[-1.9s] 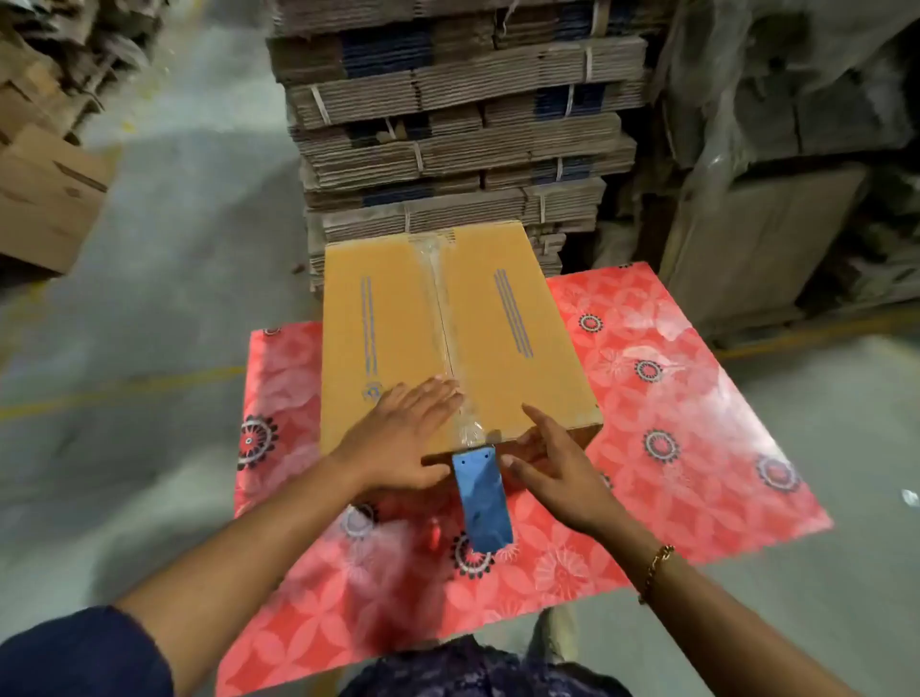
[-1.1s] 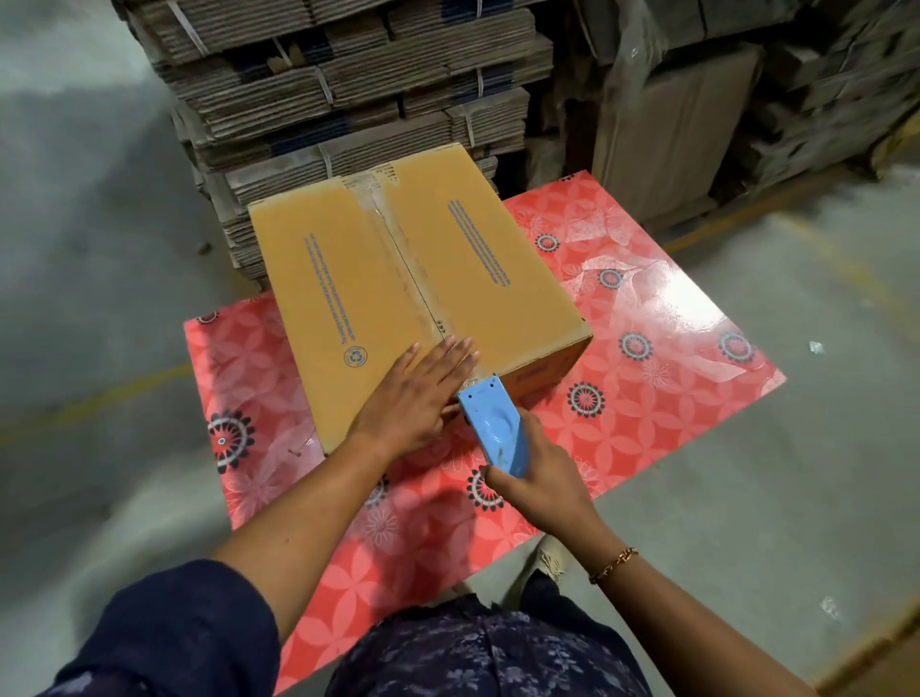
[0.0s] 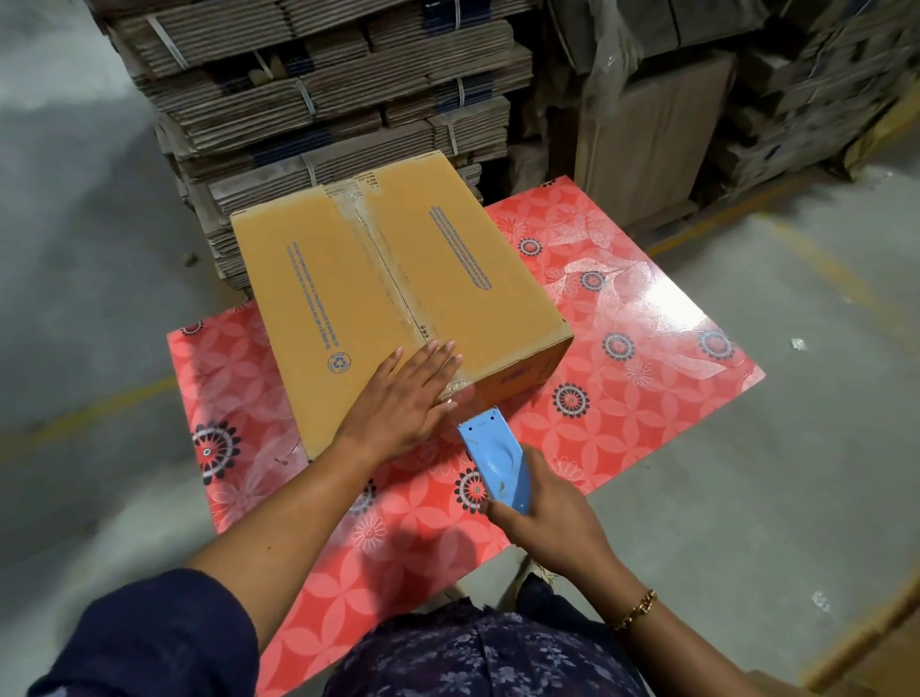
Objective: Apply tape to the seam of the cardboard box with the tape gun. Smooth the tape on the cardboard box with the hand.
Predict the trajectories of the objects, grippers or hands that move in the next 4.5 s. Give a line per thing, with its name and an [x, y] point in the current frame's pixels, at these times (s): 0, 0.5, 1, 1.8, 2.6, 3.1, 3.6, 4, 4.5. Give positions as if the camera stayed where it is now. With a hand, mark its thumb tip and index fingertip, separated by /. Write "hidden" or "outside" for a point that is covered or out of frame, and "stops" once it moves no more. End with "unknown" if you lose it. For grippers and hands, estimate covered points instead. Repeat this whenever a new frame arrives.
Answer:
brown cardboard box: [398, 296] [398, 296] [398, 296] [398, 296] [398, 296] [398, 296] [407, 294] [411, 280] [420, 277]
blue tape gun with tape roll: [497, 460] [500, 458] [554, 499] [489, 489] [497, 484] stops
left hand: [450, 399]/[453, 352] [454, 399]/[451, 355] [454, 398]/[451, 356] [445, 401]/[451, 353] [442, 408]/[458, 371] [439, 412]/[443, 410] [439, 384]/[443, 358] [465, 350]/[476, 324] [461, 353]/[475, 325]
right hand: [486, 500]/[511, 451] [474, 462]/[513, 453] [521, 497]/[534, 484] [492, 467]/[498, 452] [473, 392]/[478, 405] [474, 391]/[478, 404] [472, 388]/[477, 399] [517, 363]/[519, 367] [525, 347]/[526, 357]

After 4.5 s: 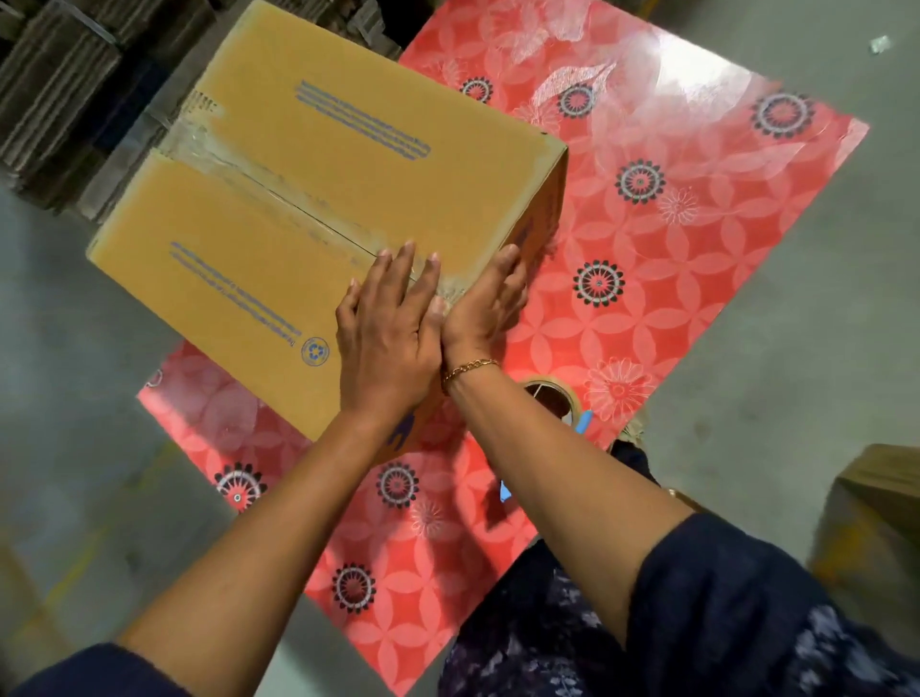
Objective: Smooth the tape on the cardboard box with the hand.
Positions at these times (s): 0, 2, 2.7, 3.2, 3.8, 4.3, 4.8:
left hand: [429, 307]/[431, 259] [433, 301]/[431, 254] [431, 298]/[429, 254] [430, 298]/[427, 253] [429, 301]/[427, 254] [420, 295]/[395, 250] [345, 387]/[295, 418]
right hand: [510, 255]/[520, 260] [528, 223]/[522, 253] [527, 251]/[518, 254] [511, 273]/[507, 277] [533, 254]/[512, 271] [581, 140]/[578, 161] [471, 154]/[483, 144]

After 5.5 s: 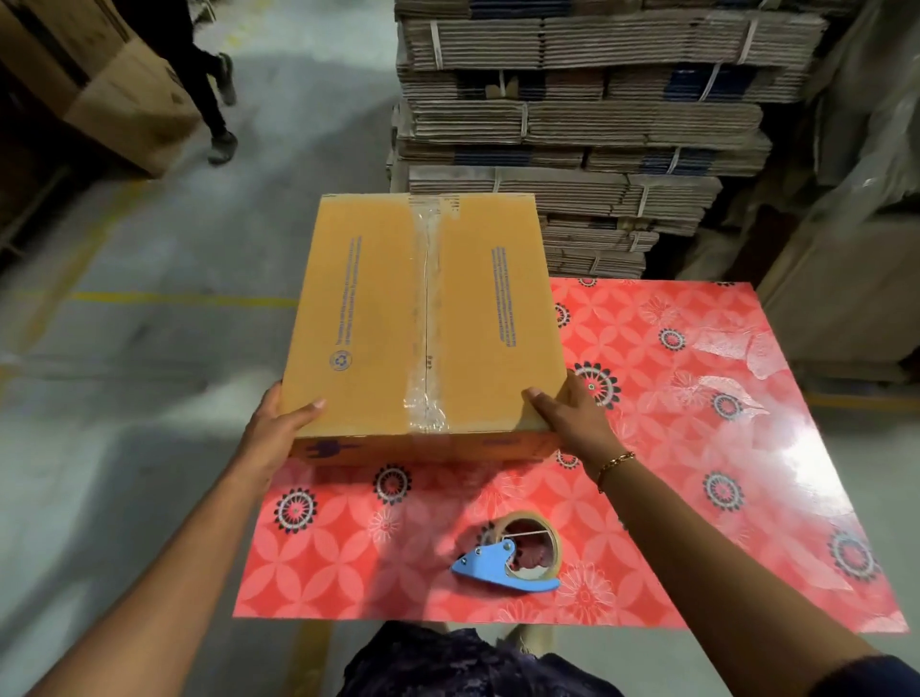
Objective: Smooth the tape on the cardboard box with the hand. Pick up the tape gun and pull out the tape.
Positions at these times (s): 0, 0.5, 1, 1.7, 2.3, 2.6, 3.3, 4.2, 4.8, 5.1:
blue tape gun with tape roll: [513, 555] [513, 555] [555, 525] [639, 279] [597, 269] [590, 265] [578, 272] [546, 361] [536, 374] [546, 372]
left hand: [325, 404]/[310, 381] [386, 440]/[384, 429] [486, 477]/[483, 478] [617, 275]/[687, 270] [589, 271]/[646, 291] [585, 275]/[639, 285] [577, 283]/[618, 297] [543, 358]/[541, 362] [496, 376]/[485, 341] [499, 415]/[499, 400]
right hand: [532, 391]/[542, 380] [553, 544]/[569, 543] [583, 509]/[590, 503] [757, 331]/[741, 340] [617, 360]/[609, 405] [595, 362]/[606, 401] [603, 369]/[591, 398] [577, 459]/[572, 478] [556, 468]/[544, 481] [554, 466]/[546, 480]

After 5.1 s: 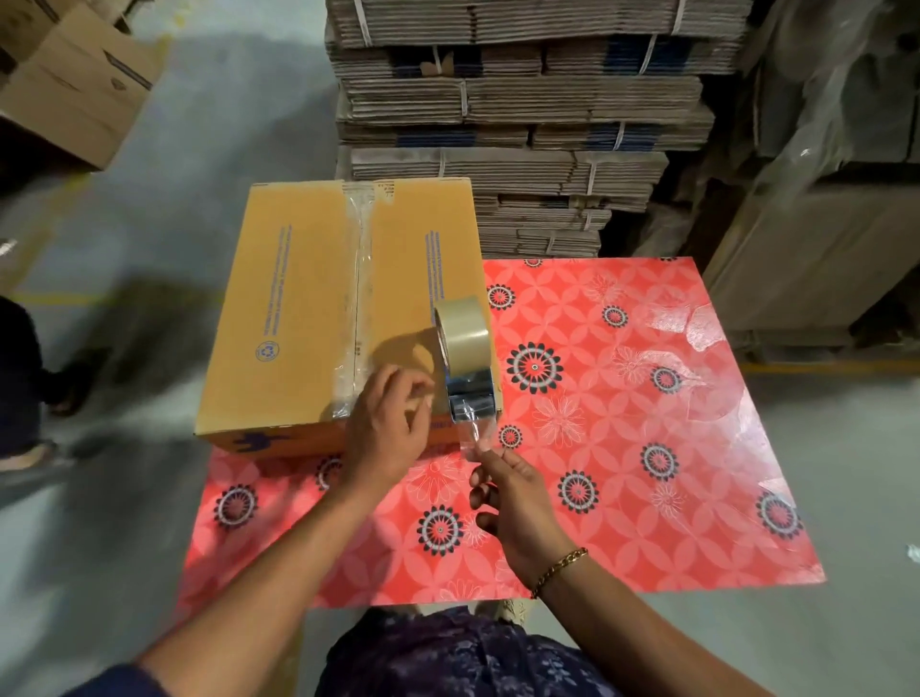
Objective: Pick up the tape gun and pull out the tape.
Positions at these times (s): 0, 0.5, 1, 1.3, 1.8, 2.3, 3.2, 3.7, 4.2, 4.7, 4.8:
blue tape gun with tape roll: [466, 355] [466, 355] [466, 355] [466, 355] [466, 355] [466, 355] [466, 355] [466, 355] [465, 356] [506, 359] [547, 361]
left hand: [422, 400]/[421, 385] [459, 448]/[459, 438] [459, 444]/[458, 440] [461, 445]/[458, 445] [469, 436]/[460, 442] [473, 433]/[452, 436] [473, 419]/[481, 430] [463, 428]/[472, 438] [440, 363]/[449, 349] [487, 356]/[520, 361] [533, 356]/[562, 360]
right hand: [474, 447]/[467, 461] [476, 444]/[470, 457] [506, 457]/[511, 432] [494, 442]/[495, 438] [497, 436]/[498, 440] [501, 427]/[509, 414] [479, 424]/[484, 437] [497, 439]/[481, 443] [501, 351]/[488, 340] [532, 360]/[508, 350] [576, 366]/[556, 349]

